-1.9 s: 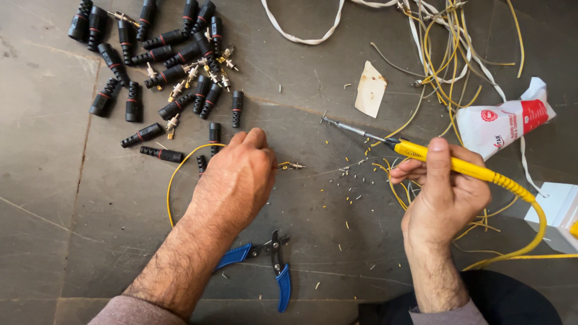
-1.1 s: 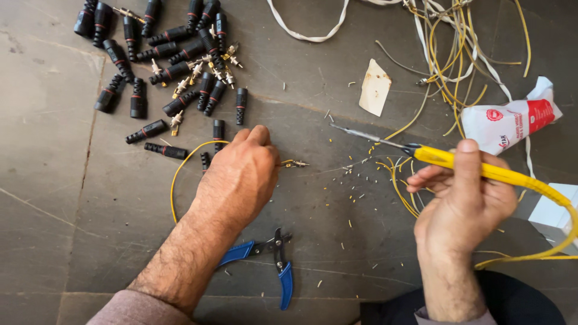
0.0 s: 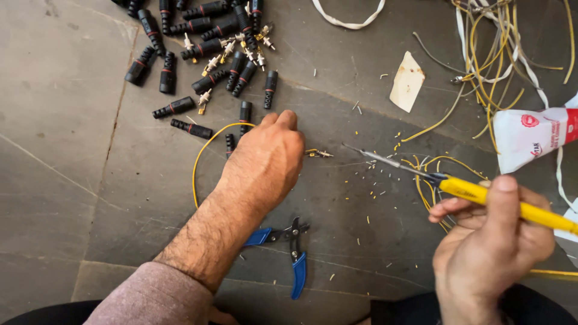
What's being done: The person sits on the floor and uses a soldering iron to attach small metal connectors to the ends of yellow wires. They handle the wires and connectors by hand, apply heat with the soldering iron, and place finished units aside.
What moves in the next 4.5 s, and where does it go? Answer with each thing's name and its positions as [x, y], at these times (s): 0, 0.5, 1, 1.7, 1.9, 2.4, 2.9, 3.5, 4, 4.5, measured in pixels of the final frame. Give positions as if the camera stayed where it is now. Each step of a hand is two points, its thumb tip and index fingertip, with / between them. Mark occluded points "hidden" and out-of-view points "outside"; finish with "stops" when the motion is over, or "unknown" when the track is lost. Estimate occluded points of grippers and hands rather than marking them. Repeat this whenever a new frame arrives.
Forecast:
yellow soldering iron: [462, 190] [417, 201] [410, 199] [408, 198] [407, 197] [405, 197] [404, 198] [406, 200] stops
right hand: [508, 183]/[495, 186] [445, 201]/[447, 202] [434, 198]/[434, 203] [430, 196]/[432, 202] [430, 197]/[432, 202] [428, 198]/[431, 202] [426, 199]/[429, 202] [426, 200]/[429, 203] [428, 200]/[431, 203] [433, 202]/[435, 204]

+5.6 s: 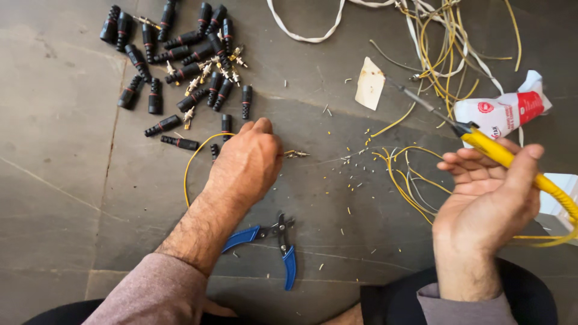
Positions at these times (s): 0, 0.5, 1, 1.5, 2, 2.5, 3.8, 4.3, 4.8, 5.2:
yellow soldering iron: [483, 143] outside outside outside outside [545, 253] stops
yellow wire with metal connector: [199, 149] [200, 147] [204, 121] [279, 131] [273, 129] [273, 130] [262, 287] [268, 274] [270, 270] [330, 277]
left hand: [275, 154]/[269, 155] [276, 152]/[270, 153] [274, 139]/[271, 132] [275, 135]/[275, 125] [270, 137]/[267, 125] [275, 135]/[272, 126] [390, 132]/[389, 85] [361, 102]/[362, 53] [298, 84]/[313, 57] [353, 225]/[364, 223]

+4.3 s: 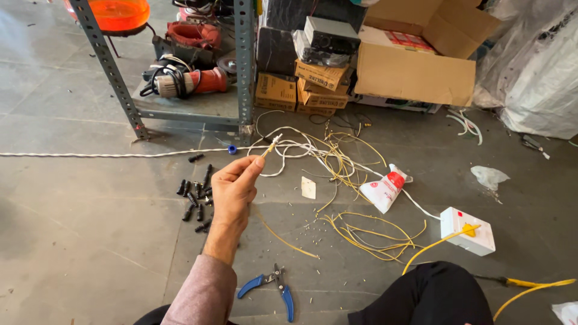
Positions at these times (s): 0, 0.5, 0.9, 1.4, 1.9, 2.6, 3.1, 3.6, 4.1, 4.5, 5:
yellow wire with metal connector: [259, 217] [261, 221] [303, 263] [328, 224] hidden hidden hidden hidden hidden hidden hidden
yellow wire with split end: hidden hidden hidden hidden hidden hidden [354, 216] [423, 176] [333, 224] [327, 219] [330, 225]
left hand: [259, 162]/[261, 160] [252, 164]/[256, 164] [301, 228]/[308, 229] [300, 231]/[317, 245] [278, 215]/[292, 225] [256, 204]/[266, 211] [260, 205]/[268, 211] [282, 199]/[278, 192] [330, 236]/[334, 239] [323, 228]/[326, 223] [326, 234]/[330, 229]

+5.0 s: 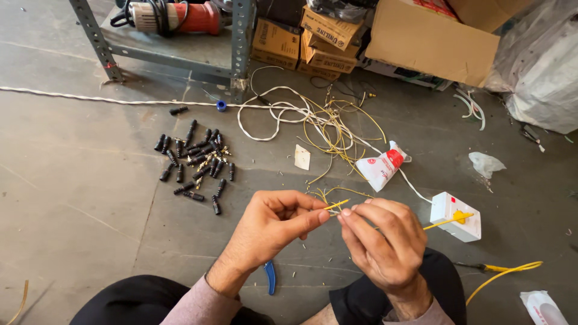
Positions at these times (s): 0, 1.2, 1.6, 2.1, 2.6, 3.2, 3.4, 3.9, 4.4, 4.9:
yellow soldering iron: [495, 268] [495, 268] [495, 268] [495, 268] [500, 250] [522, 240] [522, 240] [522, 240] [522, 240] [510, 243]
yellow wire with split end: [329, 208] [323, 221] [322, 225] [322, 225] [323, 224] [322, 222] [326, 222] [309, 216] [309, 217] [313, 218]
left hand: [322, 217]/[327, 210] [333, 236]/[332, 233] [335, 238]/[337, 236] [334, 241]/[334, 239] [333, 237]/[337, 235] [324, 238]/[328, 222] [326, 232]/[329, 221] [315, 223]/[315, 211] [315, 222]/[315, 214] [319, 228]/[318, 219]
right hand: [340, 213]/[349, 211] [347, 242]/[361, 234] [346, 239]/[343, 242] [359, 251]/[360, 244] [342, 237]/[348, 232] [353, 238]/[346, 249] [359, 235]/[353, 256] [501, 293]/[487, 290] [445, 304]/[452, 301] [472, 312]/[476, 310]

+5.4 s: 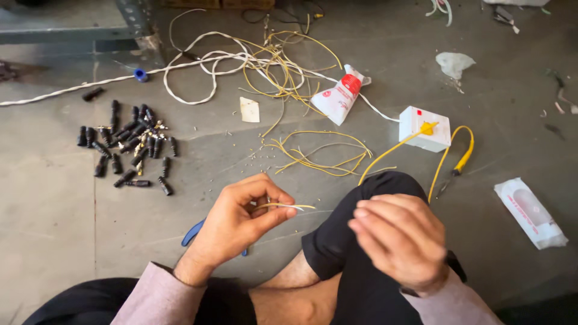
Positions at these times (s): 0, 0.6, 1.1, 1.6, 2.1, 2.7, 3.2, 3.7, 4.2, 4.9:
yellow wire with split end: [278, 205] [271, 211] [279, 210] [276, 213] [275, 211] [276, 211] [258, 188] [182, 145] [192, 135] [190, 164]
stained white card: [249, 110] [249, 110] [249, 110] [249, 110] [249, 110] [249, 110] [249, 110] [251, 113] [235, 117] [222, 118]
left hand: [292, 214]/[285, 209] [291, 223]/[290, 214] [289, 224]/[294, 213] [289, 225]/[293, 215] [287, 225]/[293, 217] [283, 226]/[292, 214] [265, 201]/[265, 191] [168, 150]/[187, 159] [192, 146]/[194, 135] [213, 157]/[212, 156]
right hand: [353, 216]/[363, 208] [311, 215]/[314, 211] [307, 219]/[310, 216] [321, 207]/[313, 229] [302, 220]/[306, 213] [305, 225]/[309, 210] [308, 159]/[305, 190] [247, 125]/[265, 123] [247, 137]/[249, 138] [239, 148]/[245, 141]

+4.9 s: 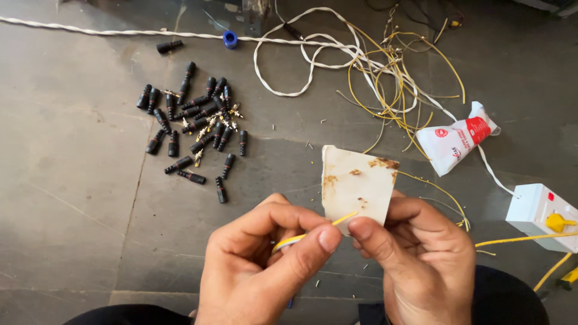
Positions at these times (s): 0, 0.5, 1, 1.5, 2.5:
yellow wire with split end: [294, 240] [284, 239] [277, 237] [274, 236] [287, 223]
stained white card: [358, 187] [343, 189] [332, 191] [325, 191] [330, 187]
left hand: [329, 242]/[327, 238] [324, 229]/[317, 230] [316, 223]/[315, 226] [310, 214]/[307, 222] [319, 220]/[314, 208]
right hand: [360, 226]/[370, 216] [358, 228]/[362, 217] [352, 231]/[354, 224] [343, 231]/[340, 214] [357, 231]/[333, 213]

